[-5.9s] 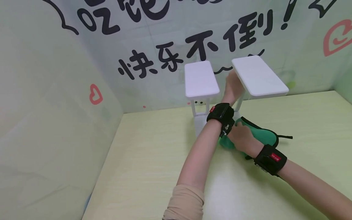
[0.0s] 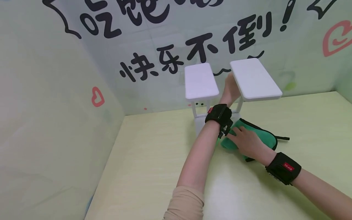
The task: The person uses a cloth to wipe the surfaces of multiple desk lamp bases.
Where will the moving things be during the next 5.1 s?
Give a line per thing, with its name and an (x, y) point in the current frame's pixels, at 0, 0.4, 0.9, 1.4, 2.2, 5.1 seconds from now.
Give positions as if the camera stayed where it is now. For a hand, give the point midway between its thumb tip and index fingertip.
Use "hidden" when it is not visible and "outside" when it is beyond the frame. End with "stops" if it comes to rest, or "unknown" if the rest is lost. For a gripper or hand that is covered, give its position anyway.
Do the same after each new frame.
green cloth with black trim: (252, 136) (246, 130) (248, 141) (243, 134) (251, 142) (257, 135)
right hand: (227, 139) (228, 126) (228, 131) (230, 120) (234, 126) (231, 132)

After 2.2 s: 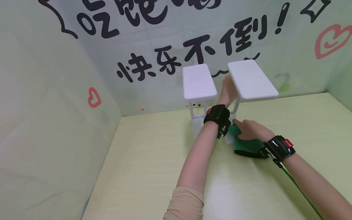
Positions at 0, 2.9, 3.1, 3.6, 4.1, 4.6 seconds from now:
green cloth with black trim: (247, 144) (254, 137) (252, 137) (254, 136) (243, 134) (241, 131)
right hand: (231, 128) (227, 134) (226, 134) (230, 132) (221, 137) (223, 131)

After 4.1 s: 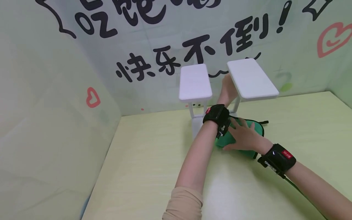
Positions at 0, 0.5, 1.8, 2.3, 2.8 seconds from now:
right hand: (220, 138) (222, 132) (224, 124) (224, 123) unknown

